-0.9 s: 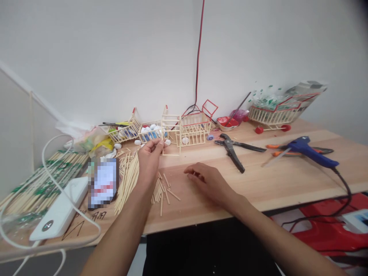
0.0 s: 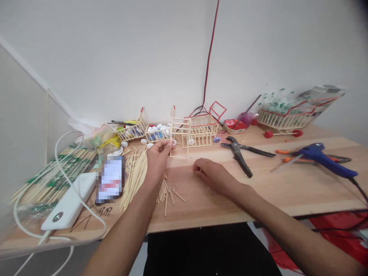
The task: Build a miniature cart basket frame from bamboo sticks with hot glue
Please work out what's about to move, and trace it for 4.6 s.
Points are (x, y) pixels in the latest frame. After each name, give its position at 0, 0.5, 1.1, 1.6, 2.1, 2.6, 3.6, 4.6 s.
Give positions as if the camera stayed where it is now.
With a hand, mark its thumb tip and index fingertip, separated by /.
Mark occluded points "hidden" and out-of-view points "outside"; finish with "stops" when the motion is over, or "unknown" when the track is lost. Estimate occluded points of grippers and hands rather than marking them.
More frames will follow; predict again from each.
ladder-shaped bamboo frame: (180, 139) (188, 148) (191, 156) (191, 162) (192, 163) (192, 165) (197, 172) (202, 173)
short bamboo stick: hidden (208, 154) (208, 155) (207, 154) (208, 154) (206, 155) (197, 156) (173, 143)
left hand: (174, 142)/(173, 142) (184, 150)/(182, 152) (184, 158)/(184, 155) (181, 160)/(184, 156) (182, 161)/(184, 158) (186, 157)/(188, 154) (202, 162)/(203, 161) (175, 142)/(177, 143)
right hand: (198, 171)/(197, 174) (209, 156)/(208, 156) (209, 156)/(208, 157) (210, 155)/(209, 156) (210, 155)/(209, 157) (208, 156)/(207, 157) (200, 164)/(198, 153) (206, 158)/(200, 157)

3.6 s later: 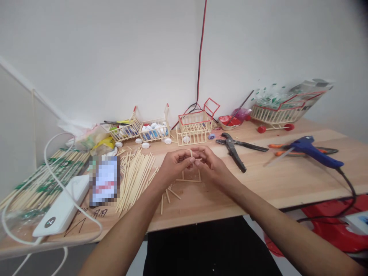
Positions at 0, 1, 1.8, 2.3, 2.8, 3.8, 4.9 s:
short bamboo stick: (191, 154) (167, 142) (174, 146) (175, 147) (176, 147) stops
left hand: (197, 159)/(198, 159) (169, 140)/(171, 142) (177, 144)/(177, 148) (178, 143)/(178, 148) (178, 144)/(179, 148) (180, 148)/(181, 153) (180, 148)/(181, 152)
right hand: (195, 161)/(192, 151) (200, 156)/(195, 154) (205, 152)/(203, 159) (203, 154)/(203, 162) (203, 153)/(202, 163) (205, 153)/(203, 162) (206, 153)/(204, 157)

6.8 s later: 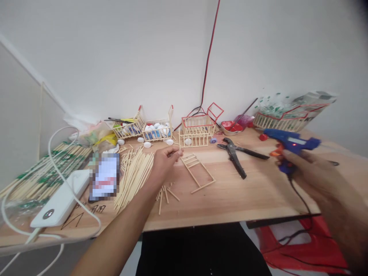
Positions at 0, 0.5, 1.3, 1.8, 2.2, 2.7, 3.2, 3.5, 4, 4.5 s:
blue hot glue gun: (289, 143) (229, 143) (218, 155) stops
right hand: (282, 152)/(284, 150) (225, 148)/(224, 147) (213, 160)/(209, 164) (213, 161)/(211, 170) (212, 161)/(212, 172) (212, 162)/(214, 174) (212, 163)/(216, 176) (212, 162)/(217, 176) (211, 164)/(213, 178) (211, 163)/(208, 172)

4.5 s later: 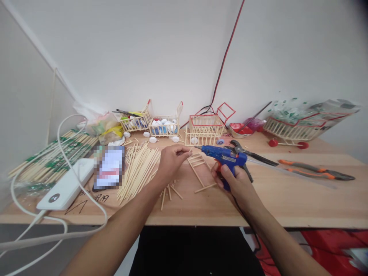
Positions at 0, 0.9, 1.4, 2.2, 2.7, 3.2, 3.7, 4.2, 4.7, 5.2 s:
ladder-shaped bamboo frame: (202, 172) (202, 172) (202, 172) (202, 172) (202, 172) (205, 171) (208, 166) (209, 158) (207, 156) (205, 158)
short bamboo stick: (190, 151) (182, 139) (192, 148) (200, 153) (204, 154) (220, 153) (219, 151) (221, 149) (215, 156) (210, 155)
blue hot glue gun: (226, 158) (282, 159) (312, 168) (316, 169) stops
left hand: (192, 153)/(192, 153) (183, 141)/(184, 138) (193, 149)/(194, 148) (202, 156)/(204, 156) (203, 158)/(202, 156) (197, 166)/(193, 175) (197, 165)/(195, 175) (205, 163)/(198, 162) (201, 159)/(196, 158) (201, 160)/(198, 157)
right hand: (219, 164)/(214, 173) (278, 167)/(282, 160) (309, 174)/(315, 171) (210, 157)/(203, 156) (209, 156)/(208, 163) (222, 155)/(222, 161) (220, 155)/(218, 159) (224, 155)/(221, 157) (219, 160)/(217, 162) (216, 160)/(216, 162)

